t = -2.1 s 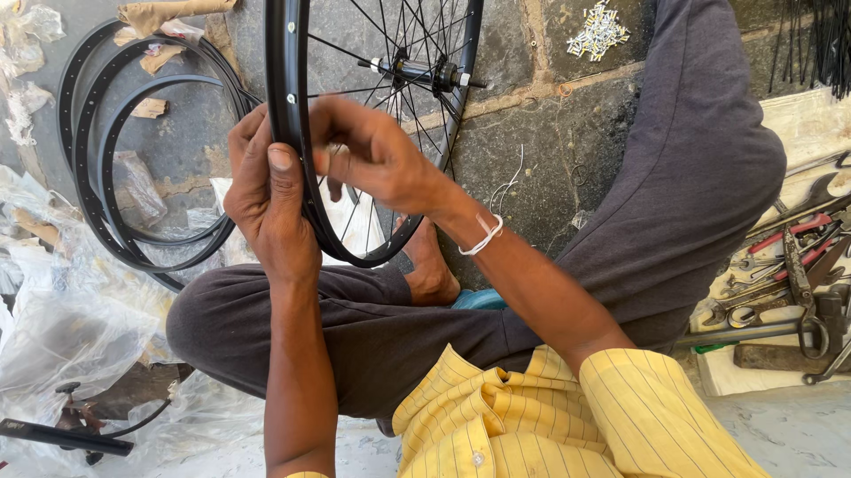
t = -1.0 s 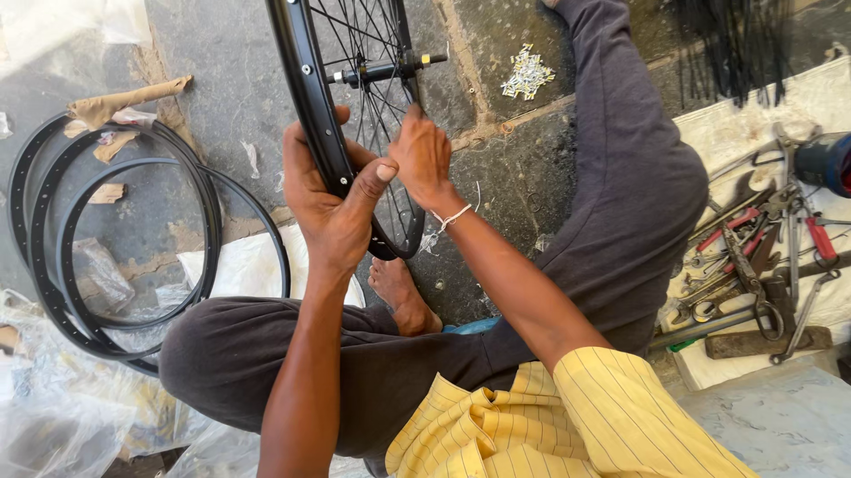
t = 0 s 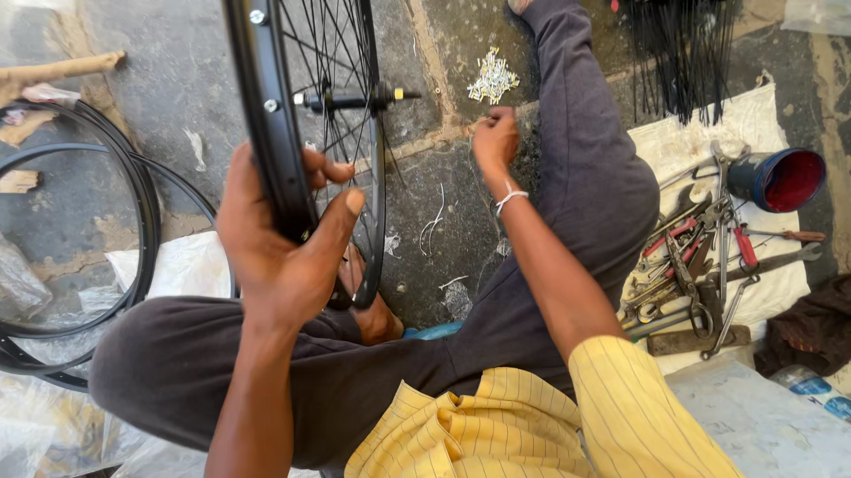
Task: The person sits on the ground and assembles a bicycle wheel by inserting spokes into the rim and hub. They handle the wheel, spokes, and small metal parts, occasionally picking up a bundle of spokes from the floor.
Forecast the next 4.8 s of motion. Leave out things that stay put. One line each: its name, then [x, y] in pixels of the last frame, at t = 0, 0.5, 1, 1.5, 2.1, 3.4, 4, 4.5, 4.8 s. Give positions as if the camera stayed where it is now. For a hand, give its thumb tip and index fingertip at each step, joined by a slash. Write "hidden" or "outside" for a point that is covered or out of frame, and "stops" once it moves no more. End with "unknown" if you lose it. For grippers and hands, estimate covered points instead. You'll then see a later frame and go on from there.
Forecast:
black spoked bicycle wheel: [332, 104] [309, 98] [329, 147] [309, 187] [302, 180] [395, 133] [393, 135] [356, 71] [354, 53]
left hand: [356, 186]/[312, 160] [364, 246]/[344, 189] [398, 217]/[355, 215] [396, 231]/[352, 208] [393, 227]/[356, 195] [295, 213]/[284, 169] [281, 193]/[266, 154] [333, 167]/[280, 137] [363, 181]/[299, 131]
right hand: [480, 114]/[489, 106] [499, 98]/[507, 96] [452, 84]/[440, 76] [358, 225]/[318, 200] [373, 227]/[336, 167] [349, 224]/[315, 203] [345, 208]/[328, 158] [513, 103]/[525, 100] [517, 92]/[526, 87]

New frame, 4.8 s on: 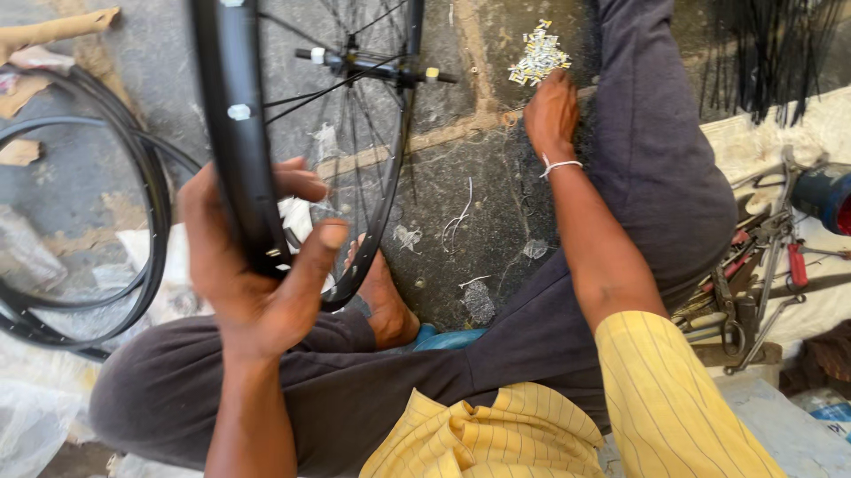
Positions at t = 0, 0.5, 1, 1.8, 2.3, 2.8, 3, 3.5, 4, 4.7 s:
black spoked bicycle wheel: [332, 69] [339, 156] [356, 223] [326, 223] [311, 224] [360, 186] [361, 192] [366, 181] [361, 112] [376, 134]
left hand: [337, 225]/[260, 163] [407, 238]/[357, 189] [454, 300]/[426, 270] [462, 286]/[427, 272] [295, 277]/[265, 212] [235, 296]/[232, 240] [235, 298]/[232, 237] [234, 290]/[227, 233] [185, 234]/[184, 193] [406, 249]/[352, 210]
right hand: [539, 81]/[550, 77] [512, 159]/[504, 148] [407, 311]/[380, 287] [421, 289]/[395, 268] [343, 248]/[312, 215] [282, 273]/[246, 251] [286, 293]/[275, 264] [283, 295]/[266, 268] [384, 177]/[382, 165] [404, 147]/[422, 124]

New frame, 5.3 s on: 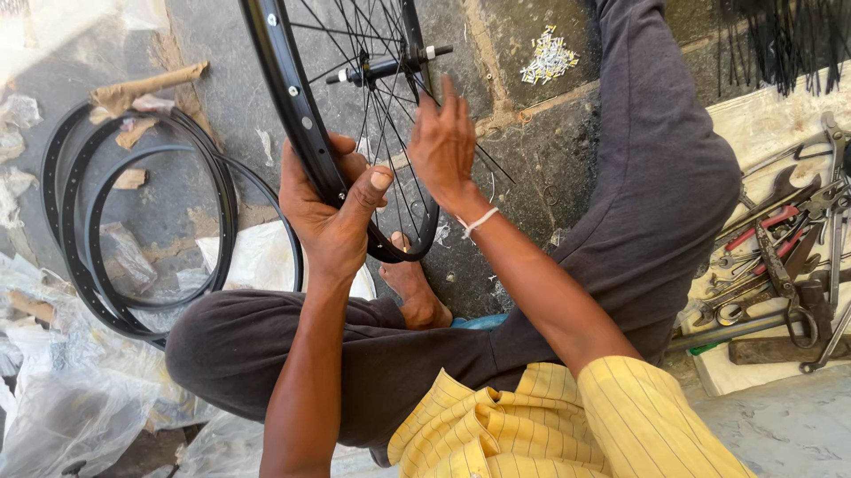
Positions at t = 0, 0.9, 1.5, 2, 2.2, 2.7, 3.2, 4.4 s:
black spoked bicycle wheel: [366, 73] [359, 74] [344, 63] [352, 83] [341, 89] [342, 139] [320, 153] [403, 108]
left hand: [384, 172]/[346, 149] [403, 157]/[352, 132] [390, 187]/[349, 169] [414, 200]/[374, 183] [410, 187]/[370, 178] [423, 194]/[379, 164] [417, 202]/[378, 161] [320, 172]/[315, 135]
right hand: [418, 114]/[424, 103] [418, 104]/[415, 72] [544, 84]/[554, 90] [535, 74]/[545, 74] [530, 68]/[544, 62] [372, 172]/[347, 140] [397, 182]/[350, 139] [342, 179]/[323, 181]

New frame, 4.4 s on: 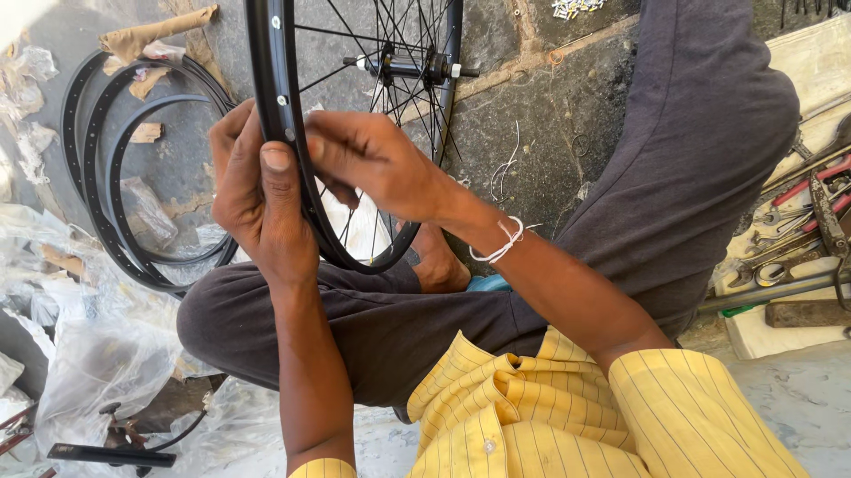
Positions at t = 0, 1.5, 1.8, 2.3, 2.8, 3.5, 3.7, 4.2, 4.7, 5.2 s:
black spoked bicycle wheel: [379, 69] [324, 37] [324, 29] [336, 30] [336, 49] [330, 106] [327, 107] [348, 98] [396, 58] [405, 55]
left hand: [278, 151]/[275, 105] [386, 169]/[341, 151] [380, 171]/[346, 171] [403, 178]/[366, 161] [432, 154]/[389, 147] [455, 158]/[412, 123] [453, 154]/[410, 123] [322, 147]/[294, 94] [297, 155]/[295, 115] [305, 151]/[299, 108]
right hand: [312, 156]/[291, 158] [550, 36]/[557, 26] [562, 39]/[561, 28] [563, 32]/[556, 17] outside [401, 144]/[380, 118] [391, 146]/[364, 119] [371, 127]/[347, 126] [332, 148]/[316, 145] [347, 159]/[325, 133]

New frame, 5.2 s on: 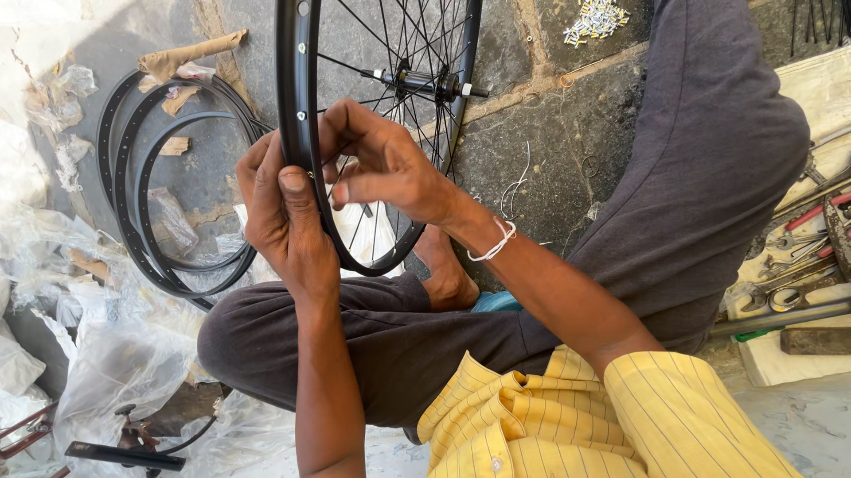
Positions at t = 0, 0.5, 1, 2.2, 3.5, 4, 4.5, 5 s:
black spoked bicycle wheel: [396, 82] [392, 46] [407, 41] [345, 48] [344, 124] [379, 114] [431, 83] [431, 86]
left hand: [296, 174]/[296, 132] [296, 116]/[289, 104] [418, 149]/[373, 108] [394, 177]/[355, 155] [451, 173]/[403, 139] [357, 161]/[354, 128] [343, 167]/[349, 128] [347, 166]/[347, 133]
right hand: [339, 180]/[320, 156] [432, 116]/[434, 105] [443, 77]/[454, 86] [574, 38]/[585, 35] [393, 157]/[360, 121] [392, 175]/[367, 176] [372, 164]/[357, 180] [386, 179]/[373, 168]

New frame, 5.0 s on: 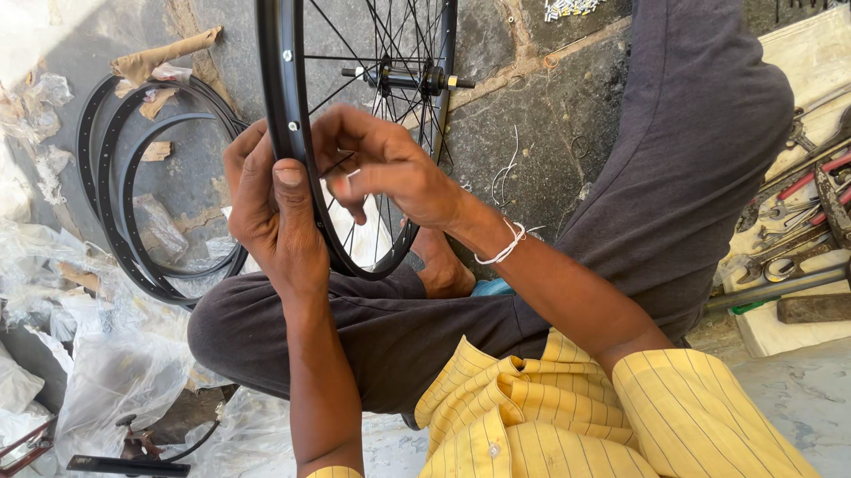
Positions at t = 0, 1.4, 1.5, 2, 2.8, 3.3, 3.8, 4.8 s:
black spoked bicycle wheel: [379, 80] [336, 33] [333, 27] outside [302, 77] [296, 110] [316, 64] [356, 64]
left hand: [292, 167]/[296, 132] [396, 148]/[349, 145] [398, 146]/[355, 145] [359, 127]/[323, 121] [401, 131]/[357, 102] [418, 139]/[371, 119] [315, 130]/[315, 95] [259, 151]/[266, 111]
right hand: [339, 178]/[327, 167] [545, 30]/[554, 18] [552, 20]/[558, 9] outside [347, 126]/[297, 83] [359, 133]/[318, 97] [368, 91]/[352, 79] [311, 173]/[296, 143]

